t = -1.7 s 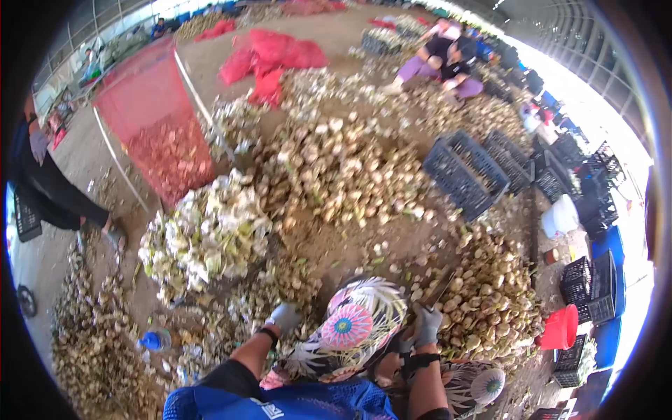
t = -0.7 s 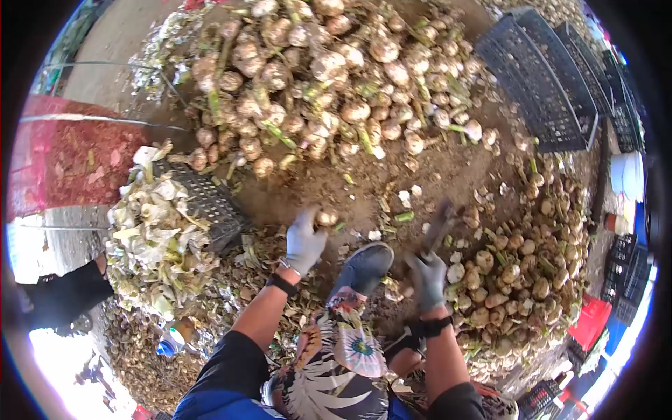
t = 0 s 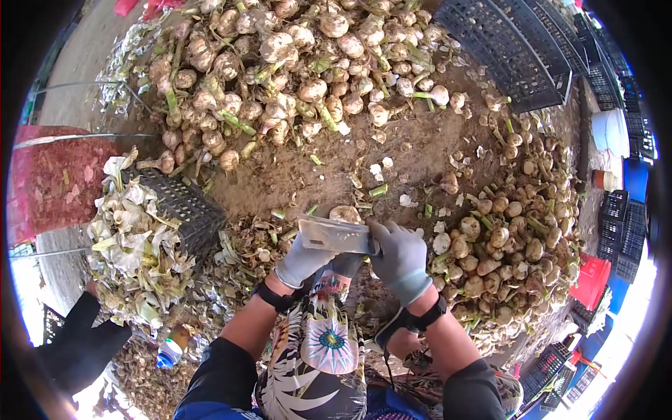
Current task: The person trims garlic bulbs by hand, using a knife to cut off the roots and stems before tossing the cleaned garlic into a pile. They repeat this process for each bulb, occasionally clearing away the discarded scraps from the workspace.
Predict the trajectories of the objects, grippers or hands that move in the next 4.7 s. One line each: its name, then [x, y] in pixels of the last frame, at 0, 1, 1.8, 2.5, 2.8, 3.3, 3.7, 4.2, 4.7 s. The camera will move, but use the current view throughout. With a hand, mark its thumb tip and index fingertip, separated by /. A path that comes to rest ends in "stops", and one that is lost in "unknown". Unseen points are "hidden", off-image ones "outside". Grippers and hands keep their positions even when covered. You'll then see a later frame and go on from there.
cleaver knife: [338, 236] [377, 223] [396, 221] [414, 219] [390, 197] [325, 232] [322, 240] [332, 241] [411, 210]
garlic bulb: [344, 216] [355, 250] hidden hidden hidden hidden hidden hidden hidden
garlic bulb: [229, 160] [229, 160] [229, 160] [238, 179] [293, 200] [335, 210] [337, 214] [344, 218] [352, 264]
left hand: [350, 246]/[348, 209] [365, 277]/[365, 234] [403, 243]/[413, 217] [246, 191]/[232, 172] [301, 217]/[286, 186] [339, 235]/[331, 198] [343, 239]/[336, 204] [346, 242]/[347, 213] [351, 293]/[364, 248]
right hand: [372, 244]/[373, 223] [390, 245]/[394, 237] [407, 260]/[405, 255] [391, 245]/[391, 239] [362, 231]/[361, 225] [362, 244]/[360, 221] [364, 251]/[363, 234] [371, 243]/[369, 227] [412, 228]/[413, 225]

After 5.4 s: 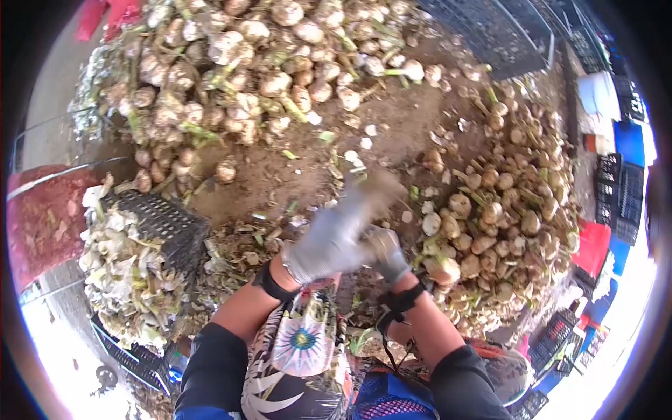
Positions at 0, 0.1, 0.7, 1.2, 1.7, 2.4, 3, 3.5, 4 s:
cleaver knife: [394, 197] [394, 197] [304, 203] [307, 218] [342, 205] [409, 224] [495, 119] [488, 124] [485, 128]
garlic bulb: [226, 171] [226, 171] [279, 191] [312, 199] hidden hidden hidden hidden hidden
white garlic bulb with green stem: [413, 70] [413, 70] [413, 70] [413, 70] [413, 70] [413, 70] [413, 70] [405, 93] hidden
left hand: [379, 238]/[395, 192] [287, 182]/[266, 147] [301, 209]/[298, 181] [317, 228]/[303, 189] [321, 245]/[328, 239] [373, 206]/[368, 186] [432, 115]/[429, 90] [409, 104]/[401, 86] [418, 52]/[423, 47]
right hand: [362, 244]/[367, 233] [374, 226]/[377, 222] [331, 217]/[334, 199] [343, 228]/[346, 211] [346, 230]/[347, 211] [384, 238]/[387, 233] [476, 134]/[475, 136] [469, 135]/[469, 136] [467, 140]/[467, 140]

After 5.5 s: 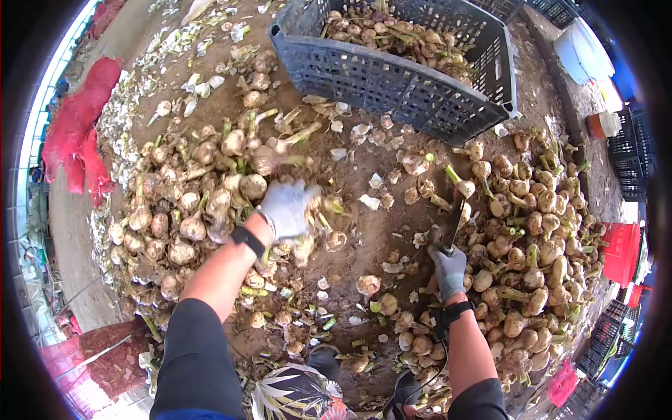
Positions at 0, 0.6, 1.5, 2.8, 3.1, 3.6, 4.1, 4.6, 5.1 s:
cleaver knife: [454, 223] [456, 222] [440, 271] [374, 357] [377, 353] [380, 358] [379, 361] [375, 367] [391, 346]
left hand: [309, 233]/[312, 189] [305, 305]/[306, 288] [322, 354]/[320, 339] [224, 329]/[220, 318] [264, 319]/[256, 306] [250, 328]/[244, 320] [173, 373]/[151, 313] [291, 391]/[291, 387] [342, 309]/[346, 284]
right hand: [429, 249]/[431, 247] [432, 247]/[434, 244] [410, 296]/[406, 293] [352, 380]/[352, 371] [356, 376]/[356, 368] [359, 379]/[358, 371] [355, 385]/[357, 378] [357, 386]/[357, 380] [368, 369]/[369, 363]

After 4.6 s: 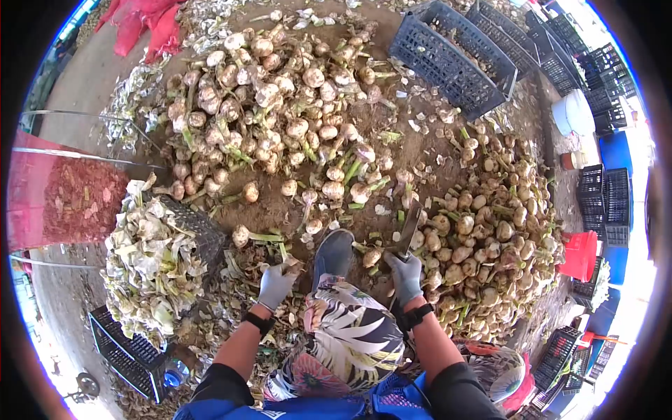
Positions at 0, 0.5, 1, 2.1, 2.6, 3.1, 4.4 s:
cleaver knife: [410, 228] [421, 216] [411, 204] [333, 219] [324, 222] [397, 191] [415, 180]
garlic bulb: [333, 190] [333, 190] [302, 194] [335, 212] [332, 219] [353, 231] hidden
garlic bulb: hidden hidden [342, 155] [342, 155] [342, 155] [342, 155] [368, 204]
left hand: [299, 269]/[296, 270] [391, 173]/[402, 151] [307, 190]/[310, 182] [333, 222]/[330, 201] [321, 226]/[320, 204] [348, 223]/[353, 203] [376, 222]/[370, 194]
right hand: [386, 254]/[385, 249] [396, 240]/[396, 237] [388, 226]/[387, 225] [359, 229]/[358, 210] [359, 229]/[357, 216] [369, 220]/[365, 221] [386, 204]/[383, 197]

